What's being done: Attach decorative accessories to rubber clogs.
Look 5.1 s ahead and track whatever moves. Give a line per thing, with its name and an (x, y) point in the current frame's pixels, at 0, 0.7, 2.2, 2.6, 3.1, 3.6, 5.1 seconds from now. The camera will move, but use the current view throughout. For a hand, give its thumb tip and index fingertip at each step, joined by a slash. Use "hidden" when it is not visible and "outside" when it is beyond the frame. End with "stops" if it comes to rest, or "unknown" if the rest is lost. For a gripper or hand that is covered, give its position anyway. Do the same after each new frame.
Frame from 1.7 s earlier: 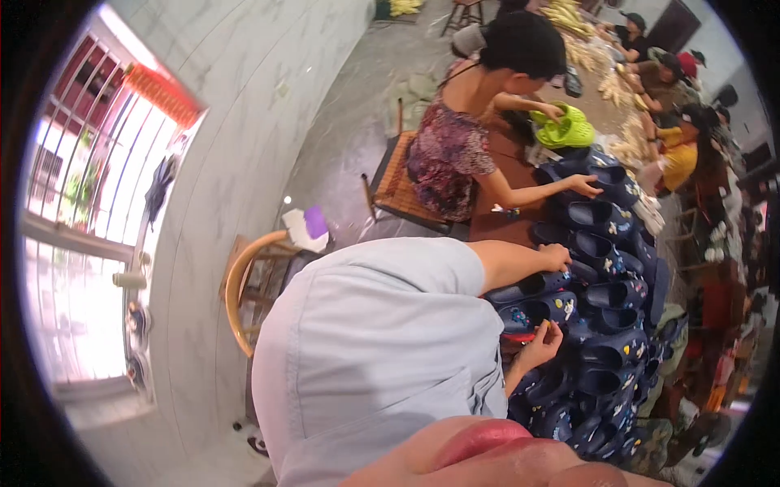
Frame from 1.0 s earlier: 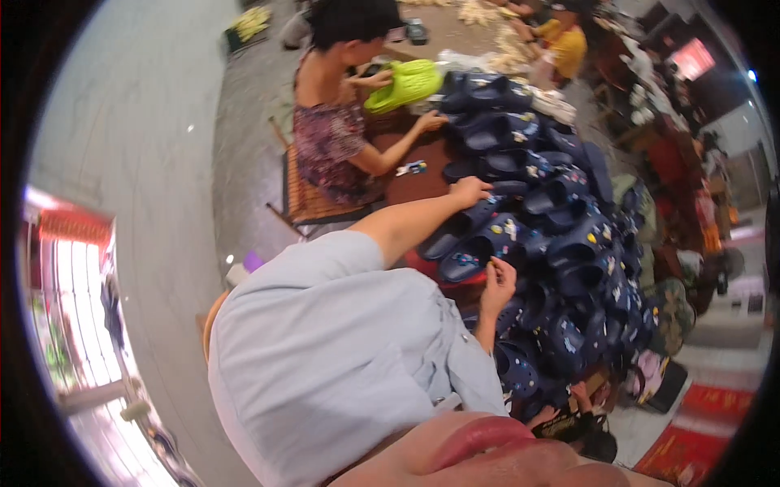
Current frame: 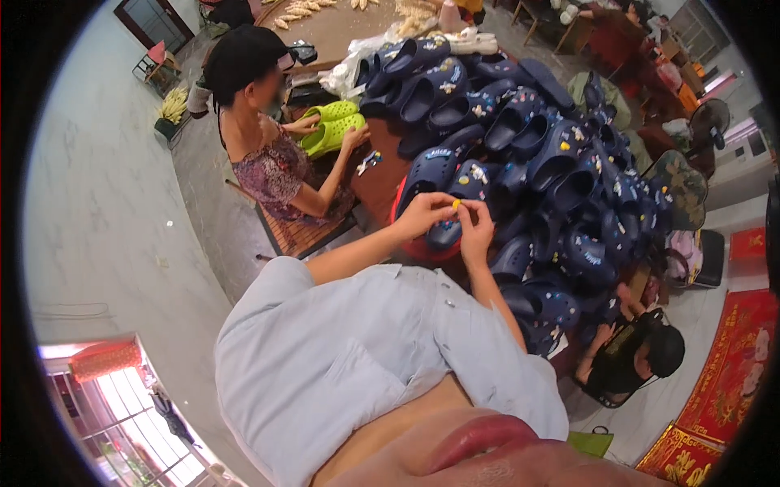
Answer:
small round yellow charm: (456, 205) (406, 168) (418, 164) stops
left hand: (454, 211)/(458, 206) (408, 172)/(408, 170) (407, 170)/(414, 165) (404, 172)/(413, 169) (390, 180)/(394, 169) (435, 230)/(445, 226) (433, 202)/(436, 195)
right hand: (461, 208)/(462, 205) (426, 231)/(422, 217) (420, 233)/(418, 223) (420, 234)/(418, 223) (474, 234)/(471, 222) (470, 245)/(469, 235) (441, 213)/(442, 205)

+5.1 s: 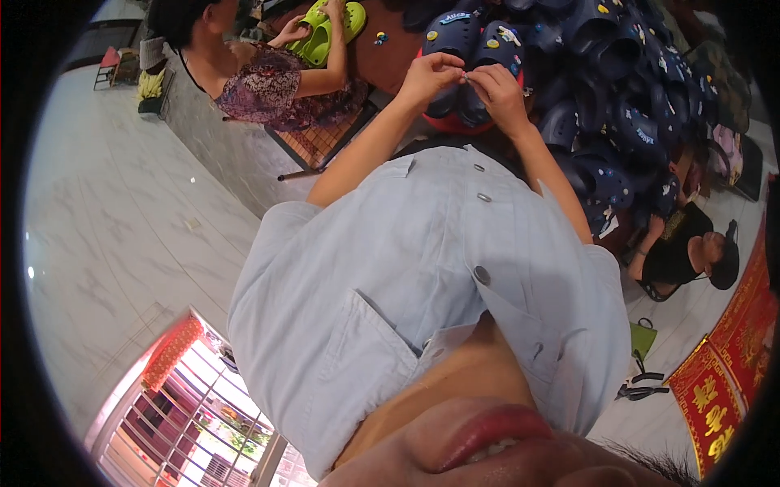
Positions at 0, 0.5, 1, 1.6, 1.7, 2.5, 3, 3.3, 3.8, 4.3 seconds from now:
small dark charm: (464, 75) (474, 26) (468, 30) (465, 32) (465, 32) (466, 28) (465, 28) (463, 33) (463, 30) hidden
left hand: (462, 74)/(463, 66) (453, 61)/(460, 45) (454, 57)/(465, 45) (451, 57)/(462, 45) (448, 57)/(461, 44) (446, 56)/(461, 41) (446, 56)/(461, 43) (445, 59)/(458, 45) (444, 57)/(459, 44) (482, 99)/(492, 90)
right hand: (473, 85)/(474, 77) (479, 30)/(480, 26) (473, 35)/(473, 30) (476, 38)/(472, 35) (471, 38)/(473, 34) (472, 35)/(473, 29) (482, 37)/(467, 30) (472, 43)/(468, 36) (478, 43)/(468, 34) (530, 107)/(527, 96)

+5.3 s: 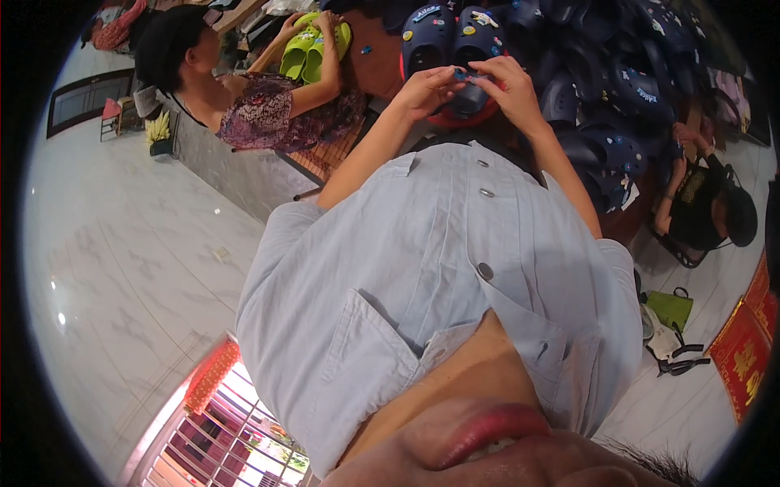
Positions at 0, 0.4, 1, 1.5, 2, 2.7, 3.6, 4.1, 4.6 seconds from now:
small blue flower charm: (462, 74) (458, 73) (442, 22) (450, 31) (448, 32) (447, 34) (444, 29) (445, 37) (445, 37)
left hand: (451, 70)/(461, 72) (454, 72)/(458, 76) (458, 52)/(442, 47) (456, 54)/(441, 48) (455, 54)/(444, 63) (454, 57)/(443, 58) (453, 59)/(449, 61) (434, 85)/(438, 72) (446, 105)/(454, 93)
right hand: (480, 82)/(475, 67) (466, 78)/(465, 66) (455, 33)/(448, 27) (452, 34)/(452, 24) (451, 34)/(444, 23) (450, 38)/(446, 35) (455, 32)/(449, 26) (539, 73)/(533, 67) (464, 82)/(468, 70)

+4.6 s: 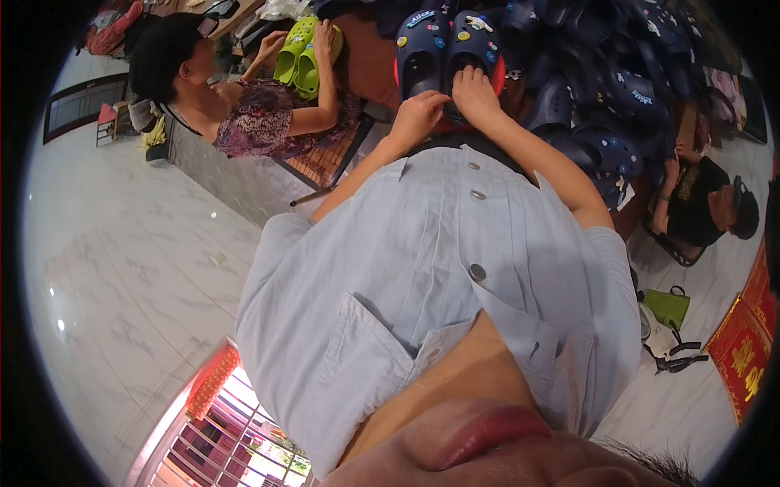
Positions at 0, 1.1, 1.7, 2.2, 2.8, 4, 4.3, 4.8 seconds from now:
left hand: (440, 110)/(449, 99) (441, 78)/(462, 86) (468, 97)/(474, 94) (459, 105)/(458, 97) (452, 98)/(454, 99) (399, 48)/(397, 46) (405, 52)/(403, 49) (399, 59)/(404, 48)
right hand: (459, 87)/(462, 74) (437, 115)/(435, 102) (481, 96)/(487, 94) (465, 97)/(469, 96) (462, 106)/(464, 99) (462, 97)/(457, 87) (452, 87)/(448, 79) (447, 86)/(447, 77)

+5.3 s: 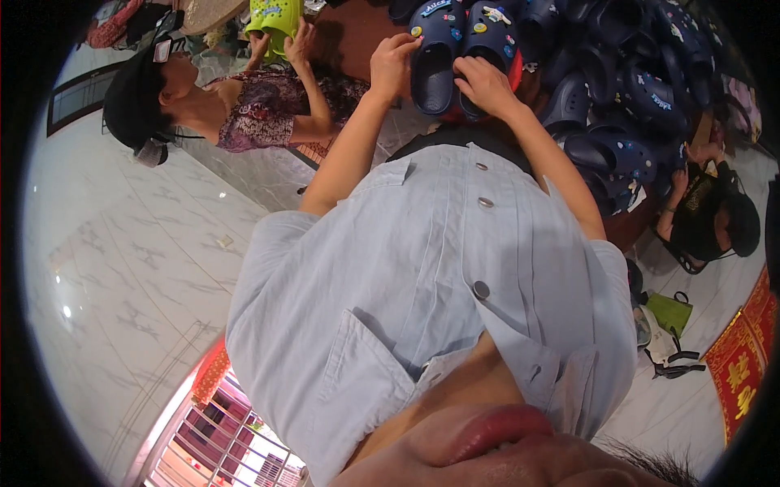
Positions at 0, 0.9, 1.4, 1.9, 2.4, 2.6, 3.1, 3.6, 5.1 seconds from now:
pair of navy clogs with lettering charm: (462, 52) (461, 57) (462, 53) (460, 54) (457, 54) (454, 51) (467, 51) (552, 62) hidden
small round yellow charm: (416, 30) (416, 30) (416, 30) (416, 30) (416, 30) (416, 30) (423, 22) (521, 23) hidden
left hand: (411, 50)/(421, 41) (396, 86)/(399, 76) (397, 81)/(398, 64) (130, 285)/(121, 310) (146, 327)/(142, 359) (153, 359)/(154, 389) (139, 332)/(135, 368) (326, 42)/(326, 26) (453, 76)/(453, 69)
right hand: (459, 83)/(459, 70) (465, 89)/(465, 81) (464, 95)/(463, 87) (458, 101)/(456, 86) (435, 87)/(437, 68) (432, 82)/(441, 70) (464, 66)/(469, 63) (541, 78)/(546, 83) (587, 15)/(591, 6)

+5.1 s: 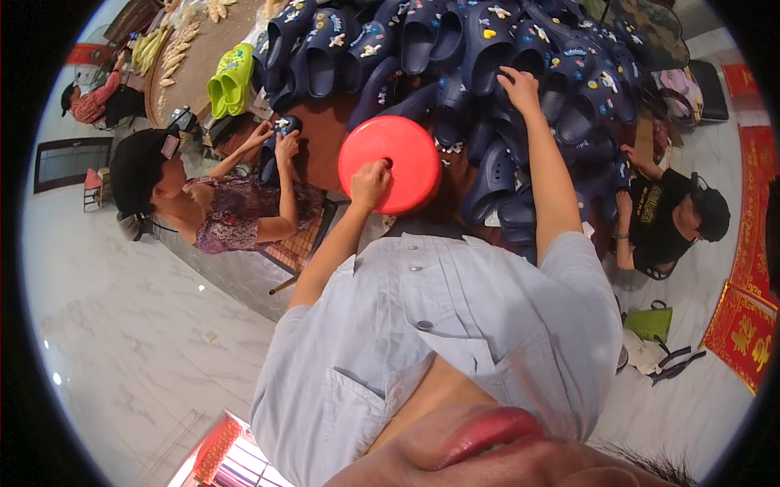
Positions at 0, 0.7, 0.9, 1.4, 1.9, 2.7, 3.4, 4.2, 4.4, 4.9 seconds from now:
pair of navy clogs with white cartoon charms: (508, 51) (455, 82) (399, 146) (371, 170) (380, 165) (379, 164) (382, 162) (378, 165) (379, 163) (380, 159)
small blue charm: hidden hidden hidden (431, 128) (431, 128) (430, 132) (431, 127) (454, 133) (437, 93) hidden
left hand: (388, 172)/(386, 166) (393, 168)/(390, 155) (387, 175)/(366, 147) (368, 181)/(348, 149) (363, 176)/(347, 142) (401, 171)/(382, 158) (399, 171)/(380, 157) (401, 170)/(381, 157) (403, 169)/(384, 155) (407, 170)/(388, 153)
right hand: (498, 80)/(502, 68) (460, 95)/(464, 86) (417, 150)/(420, 141) (421, 175)/(418, 157) (432, 170)/(443, 143) (433, 136)/(440, 135) (431, 115)/(443, 124) (464, 113)/(454, 120) (435, 89)/(438, 101) (411, 95)/(427, 88)

